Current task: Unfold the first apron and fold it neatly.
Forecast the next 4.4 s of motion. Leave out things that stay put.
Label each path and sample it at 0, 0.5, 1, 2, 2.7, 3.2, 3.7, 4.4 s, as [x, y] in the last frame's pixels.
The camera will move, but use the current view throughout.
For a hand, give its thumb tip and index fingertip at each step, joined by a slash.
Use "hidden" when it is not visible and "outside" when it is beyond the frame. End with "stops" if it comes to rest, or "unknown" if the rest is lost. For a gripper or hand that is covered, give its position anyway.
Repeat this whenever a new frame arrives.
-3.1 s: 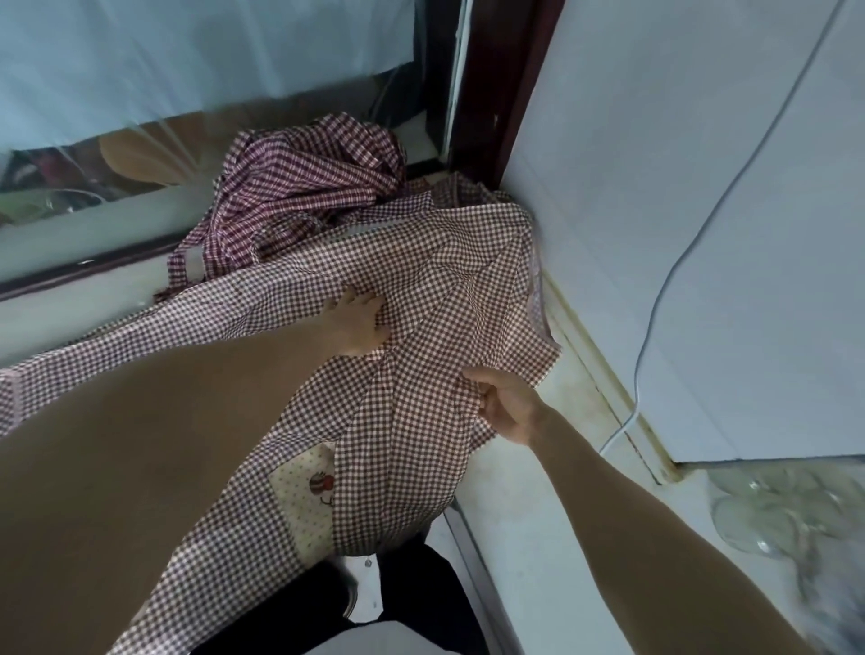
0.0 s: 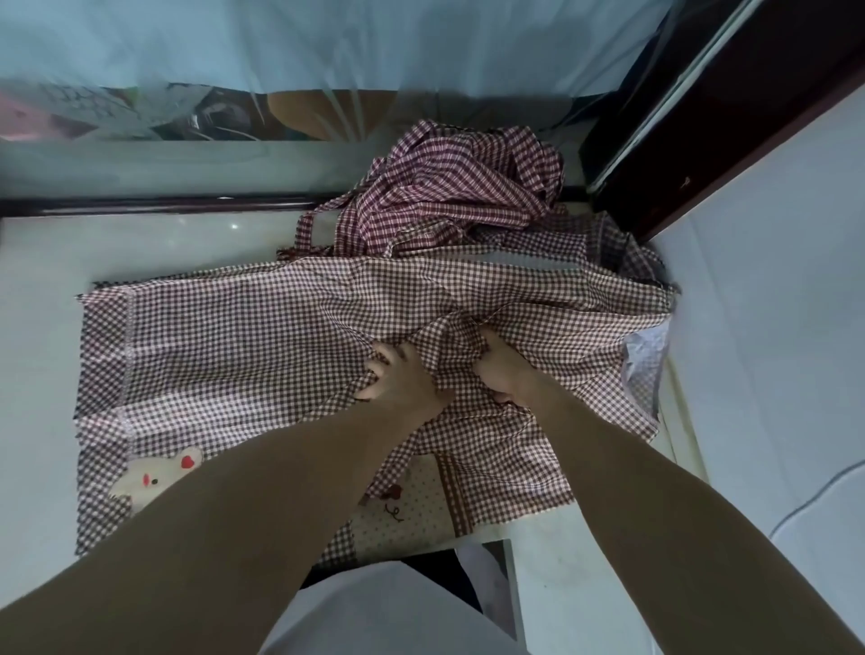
brown gingham sleeved apron with bear print: [372, 385] [374, 404] [372, 403] [437, 379] [444, 371] [454, 388] [410, 382] [366, 396]
left hand: [449, 397]/[399, 346] [309, 341]/[297, 342] [304, 332]/[297, 314] [488, 272]/[478, 248] [508, 240]/[500, 230] [518, 299]/[525, 277] [382, 448]/[375, 414] [328, 519]/[315, 493]
right hand: [458, 345]/[471, 325] [462, 360]/[469, 335] [459, 357]/[469, 335] [624, 319]/[635, 333] [656, 350]/[653, 360] unknown

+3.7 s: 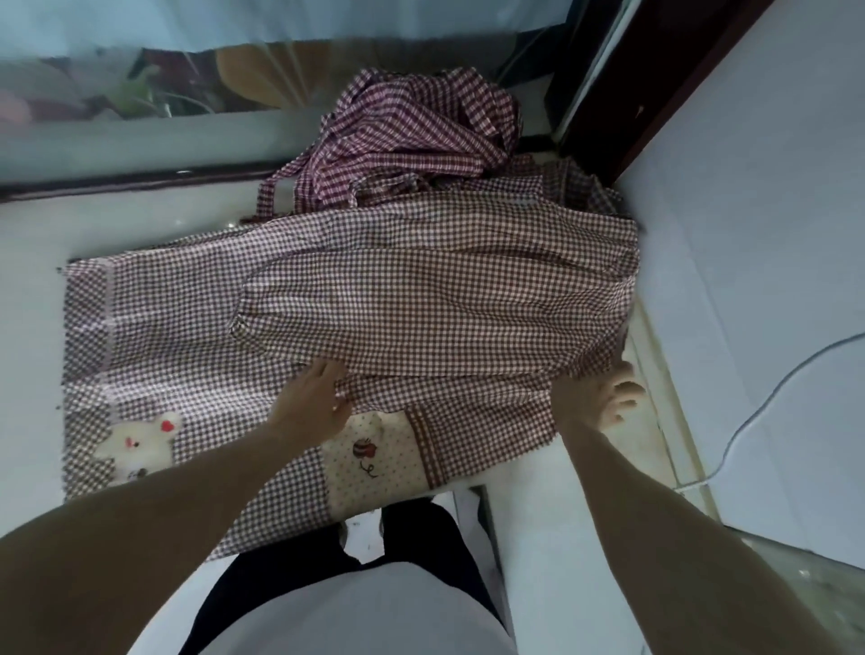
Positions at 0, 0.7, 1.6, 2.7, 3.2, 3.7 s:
brown gingham sleeved apron with bear print: [372, 338] [331, 356] [323, 353] [299, 317] [327, 294] [328, 295]
left hand: [347, 404]/[340, 373] [299, 476]/[286, 452] [263, 478]/[271, 473] [104, 299]/[107, 306] [170, 230]/[174, 228] [191, 245]/[185, 244]
right hand: [565, 383]/[614, 367] [370, 542]/[370, 464] [414, 461]/[415, 459] [420, 226]/[442, 242] [433, 205]/[449, 206] [419, 219]/[436, 216]

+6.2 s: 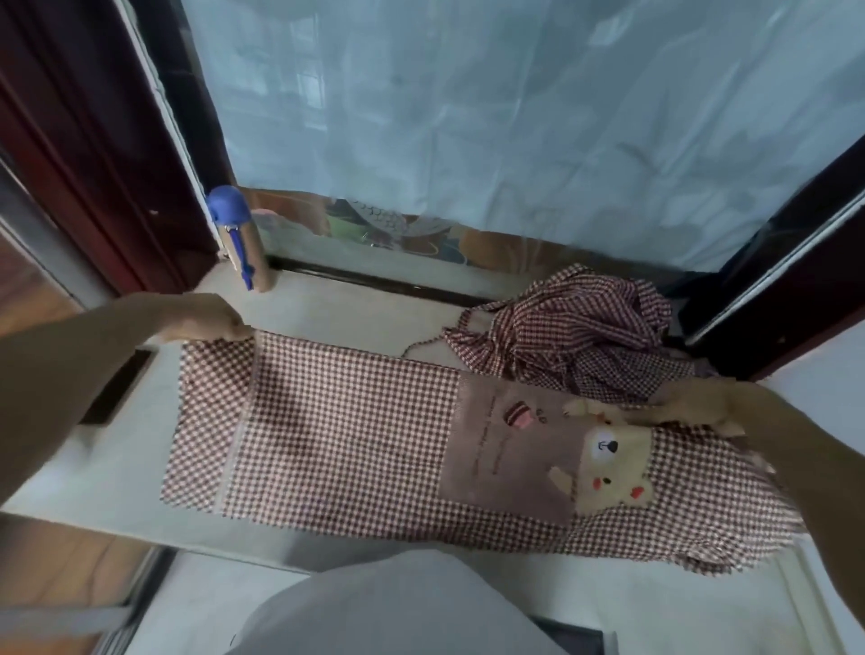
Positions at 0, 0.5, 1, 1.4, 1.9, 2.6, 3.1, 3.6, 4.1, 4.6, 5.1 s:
brown gingham sleeved apron with bear print: hidden [425, 445] [399, 434] [403, 438] [425, 444] [444, 435] [447, 436] [456, 436] [474, 429] [480, 427] [482, 426]

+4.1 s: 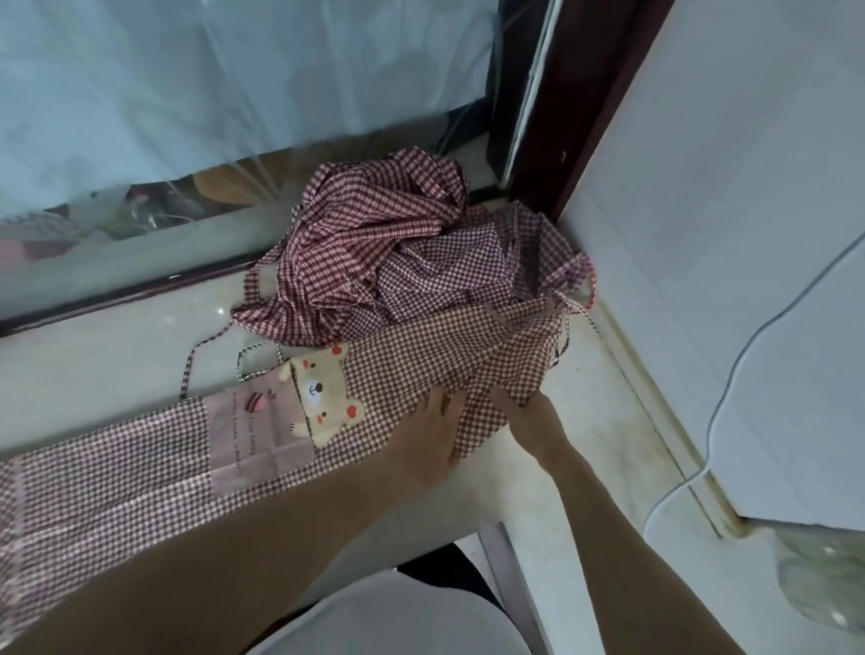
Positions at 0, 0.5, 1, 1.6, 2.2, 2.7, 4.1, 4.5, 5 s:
brown gingham sleeved apron with bear print: [270, 439] [270, 438] [266, 441] [257, 450] [257, 461] [262, 461] [275, 454] [247, 480] [260, 487]
left hand: [457, 444]/[459, 387] [440, 398]/[440, 373] [414, 367]/[413, 358] [386, 349]/[383, 347] [452, 410]/[434, 378] [429, 479]/[432, 426] [404, 451]/[403, 459] [418, 495]/[401, 442] [302, 406]/[294, 434]
right hand: [495, 386]/[507, 381] [442, 428]/[468, 394] [411, 436]/[444, 375] [451, 453]/[461, 420] [579, 457]/[591, 476] [477, 527]/[486, 497] [515, 570]/[510, 537] [413, 429]/[425, 428] [480, 447]/[489, 429]

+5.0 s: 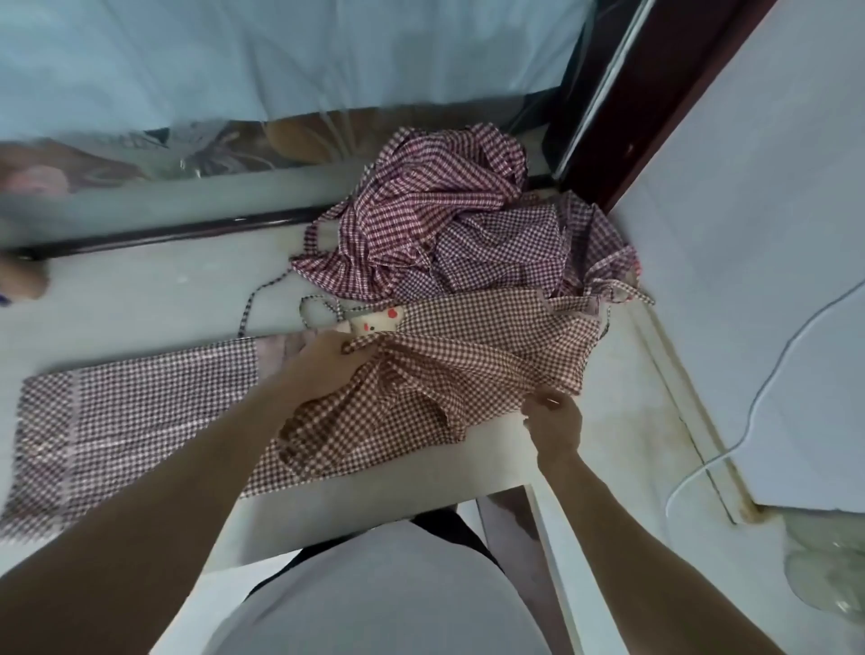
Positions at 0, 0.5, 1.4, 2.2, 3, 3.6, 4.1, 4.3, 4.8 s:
brown gingham sleeved apron with bear print: [324, 412] [334, 404] [361, 385] [403, 379] [428, 375] stops
left hand: [375, 340]/[364, 366] [344, 361]/[337, 350] [389, 411]/[359, 375] [502, 308]/[498, 281] [523, 315]/[506, 323] [516, 285]/[514, 278] [518, 287]/[515, 294] stops
right hand: [525, 406]/[534, 392] [535, 367]/[553, 329] [566, 317]/[594, 332] [551, 304]/[559, 316] [568, 308]/[574, 337] [588, 305]/[597, 325] [581, 334]/[565, 311] [584, 326]/[583, 331] [579, 307]/[585, 321]

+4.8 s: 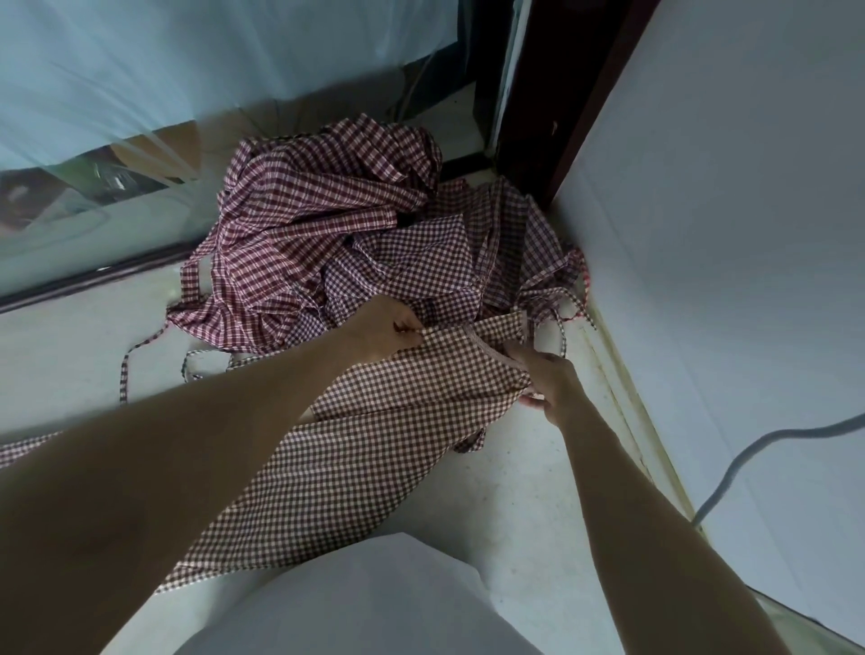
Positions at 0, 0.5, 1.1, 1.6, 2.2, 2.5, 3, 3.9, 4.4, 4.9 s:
brown gingham sleeved apron with bear print: [304, 459] [303, 456] [263, 469] [239, 476] [229, 472] [216, 471] [218, 474] [221, 477] [244, 470] [203, 473]
left hand: [419, 336]/[421, 332] [398, 338]/[388, 335] [313, 354]/[317, 333] [216, 400]/[218, 384] [216, 399]/[215, 401] [212, 416]/[200, 404] [210, 414]/[211, 401] [181, 410]/[184, 417] unknown
right hand: [502, 348]/[520, 356] [525, 362]/[526, 344] [341, 360]/[339, 320] [323, 372]/[335, 368] [315, 367]/[324, 371] [319, 370]/[323, 363] [287, 391]/[281, 397] [296, 385]/[288, 387] [303, 378]/[307, 369] [233, 417]/[234, 402]

